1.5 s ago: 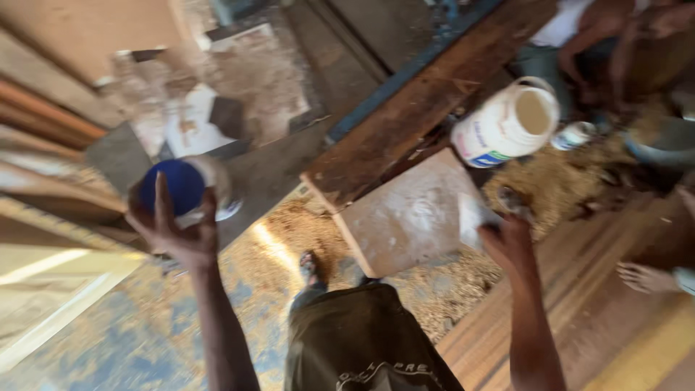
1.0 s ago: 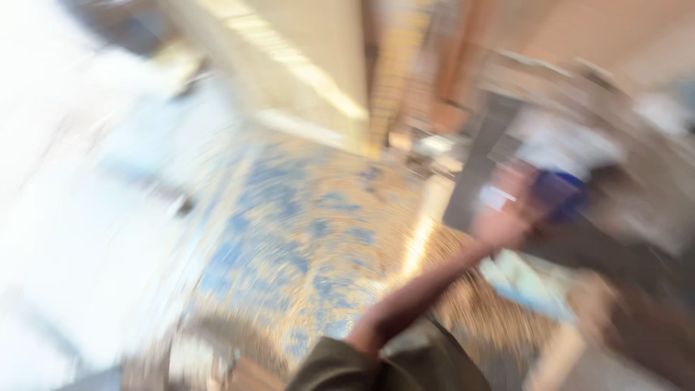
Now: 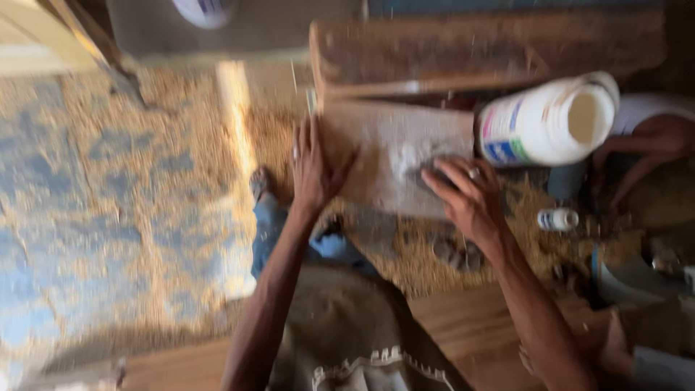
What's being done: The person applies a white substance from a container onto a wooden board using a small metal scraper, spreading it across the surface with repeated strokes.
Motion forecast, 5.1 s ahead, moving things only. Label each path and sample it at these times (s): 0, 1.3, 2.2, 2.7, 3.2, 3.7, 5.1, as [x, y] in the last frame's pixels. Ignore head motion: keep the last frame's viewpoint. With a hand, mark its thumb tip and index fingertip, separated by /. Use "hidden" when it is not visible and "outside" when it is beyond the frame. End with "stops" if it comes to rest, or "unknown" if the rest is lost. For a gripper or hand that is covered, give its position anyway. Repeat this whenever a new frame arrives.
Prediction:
small metal scraper: [421, 171] [424, 142] [456, 142] [452, 158] [443, 142] [439, 152] [408, 134]
wooden mixing board: [396, 157] [407, 160] [407, 158] [404, 155] [402, 154] [406, 154] [382, 133]
left hand: [355, 155]/[311, 118] [362, 140]/[314, 106] [365, 141]/[311, 106] [364, 142]/[311, 110] [366, 141]/[313, 110] [365, 136]/[315, 104] [336, 108]/[275, 93]
right hand: [448, 204]/[430, 180] [451, 143]/[432, 135] [463, 148]/[470, 143] [465, 179]/[448, 164] [451, 147]/[431, 140] [454, 163]/[448, 151] [430, 126]/[411, 135]

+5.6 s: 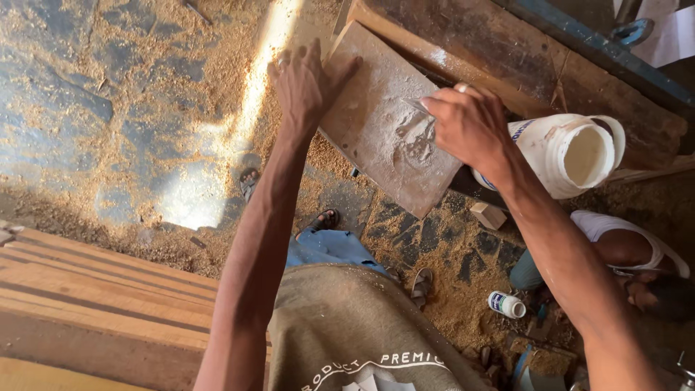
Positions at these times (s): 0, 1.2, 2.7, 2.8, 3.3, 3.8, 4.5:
small metal scraper: [420, 108] [429, 139] [451, 153] [443, 143] [448, 137] [442, 136] [442, 126]
wooden mixing board: [389, 117] [397, 123] [396, 122] [393, 117] [392, 124] [394, 130] [395, 136]
left hand: [357, 65]/[316, 44] [363, 147]/[319, 126] [362, 148]/[323, 125] [360, 146]/[321, 123] [361, 146]/[323, 122] [362, 152]/[323, 128] [359, 151]/[320, 126]
right hand: [446, 110]/[427, 102] [441, 151]/[432, 138] [456, 140]/[460, 143] [454, 135]/[453, 141] [456, 131]/[451, 117] [449, 147]/[435, 135] [458, 130]/[438, 126]

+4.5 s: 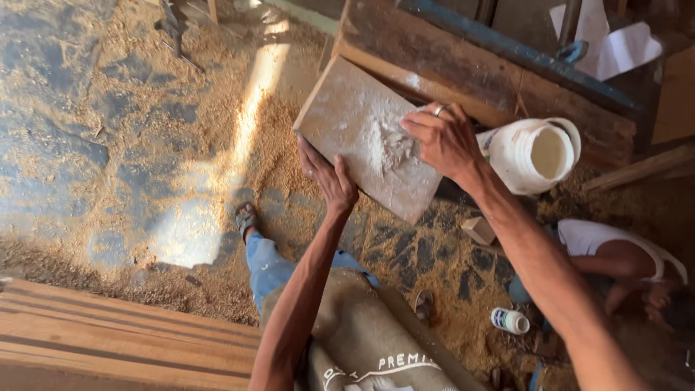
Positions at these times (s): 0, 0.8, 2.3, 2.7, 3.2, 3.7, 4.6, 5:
small metal scraper: [410, 126] [421, 155] [406, 158] [406, 124] [406, 139] [420, 159] [432, 131] [408, 137]
wooden mixing board: [369, 137] [367, 136] [375, 139] [374, 148] [374, 142] [374, 123] [372, 115] [375, 129]
right hand: [424, 127]/[407, 126] [428, 138]/[433, 144] [415, 156]/[401, 147] [427, 124]/[405, 124] [425, 141]/[408, 139] [422, 151]/[427, 151] [434, 123]/[437, 124] [423, 143]/[405, 135]

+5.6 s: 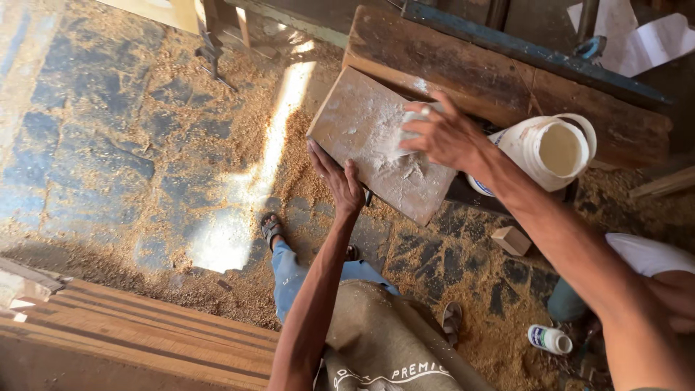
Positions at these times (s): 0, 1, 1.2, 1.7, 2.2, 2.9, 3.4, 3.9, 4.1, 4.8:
small metal scraper: [407, 128] [414, 142] [420, 121] [411, 115] [433, 145] [421, 94] [426, 123] [422, 111] [418, 118] [404, 100]
wooden mixing board: [381, 142] [384, 126] [378, 118] [379, 98] [370, 94] [378, 105] [387, 109] [386, 107] [385, 102] [379, 97]
left hand: [347, 160]/[313, 141] [349, 149]/[316, 130] [350, 142]/[313, 125] [347, 132]/[310, 115] [346, 130]/[309, 113] [353, 134]/[316, 117] [356, 135]/[319, 117] [355, 137]/[318, 121] [358, 135]/[320, 119] [352, 129]/[316, 113]
right hand: [421, 141]/[405, 150] [435, 152]/[412, 137] [445, 135]/[419, 122] [432, 127]/[418, 111] [445, 140]/[447, 144] [436, 109]/[433, 102] [440, 127]/[424, 121] [446, 122]/[423, 115] [440, 138]/[419, 118] [435, 104]/[413, 97]

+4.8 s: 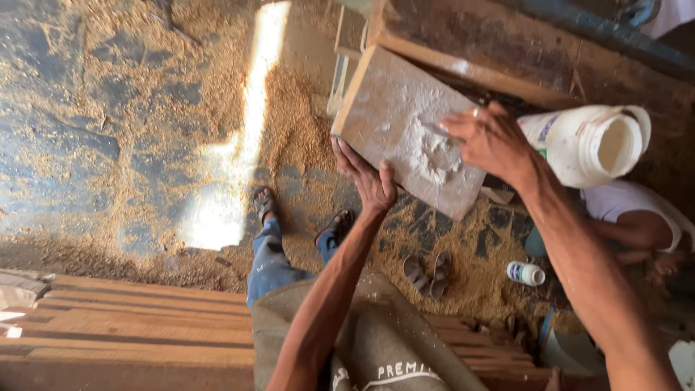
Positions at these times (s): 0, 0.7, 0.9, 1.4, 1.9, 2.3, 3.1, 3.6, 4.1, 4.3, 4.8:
small metal scraper: [435, 129] [471, 181] [448, 162] [459, 129] [458, 171] [440, 162] [452, 171] [476, 178] [471, 181] [474, 144] [462, 143]
wooden mixing board: [412, 130] [416, 129] [412, 127] [417, 136] [412, 149] [414, 151] [419, 161] [422, 165] [419, 162] [422, 156] [428, 131]
left hand: [382, 163]/[340, 143] [387, 167]/[342, 143] [388, 167]/[344, 144] [393, 169]/[347, 145] [384, 176]/[339, 152] [379, 176]/[340, 154] [379, 188]/[333, 165] [386, 192]/[337, 166] [386, 191]/[339, 166] [394, 185]/[337, 161] [406, 197]/[370, 134]
right hand: [470, 137]/[445, 126] [471, 173]/[476, 184] [465, 153]/[467, 159] [470, 136]/[472, 126] [480, 188]/[463, 171] [454, 173]/[435, 181] [476, 188]/[454, 175] [486, 190]/[470, 177] [491, 200]/[479, 182] [495, 158]/[476, 139] [488, 159]/[470, 138]

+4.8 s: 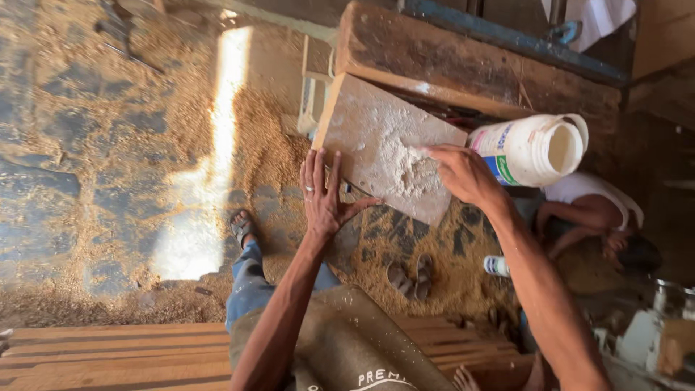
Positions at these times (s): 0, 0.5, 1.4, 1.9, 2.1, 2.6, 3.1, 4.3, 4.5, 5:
small metal scraper: [420, 153] [420, 159] [419, 166] [436, 161] [424, 171] [435, 183] [444, 137] [427, 154] [427, 154] [424, 146]
wooden mixing board: [388, 147] [386, 144] [392, 152] [407, 165] [397, 168] [397, 156] [392, 155] [400, 158] [394, 150] [392, 144]
left hand: [378, 207]/[336, 156] [381, 205]/[335, 158] [333, 148]/[313, 132] [354, 137]/[338, 155] [350, 143]/[334, 165] [351, 145]/[336, 152] [348, 146]/[333, 160] [349, 135]/[338, 152] stops
right hand: [444, 164]/[426, 148] [431, 143]/[434, 141] [437, 184]/[425, 166] [452, 166]/[428, 150] [441, 174]/[431, 163] [449, 164]/[453, 164] [451, 132]/[455, 131] [441, 155]/[428, 141] [435, 160]/[437, 156] [437, 131]/[440, 132]

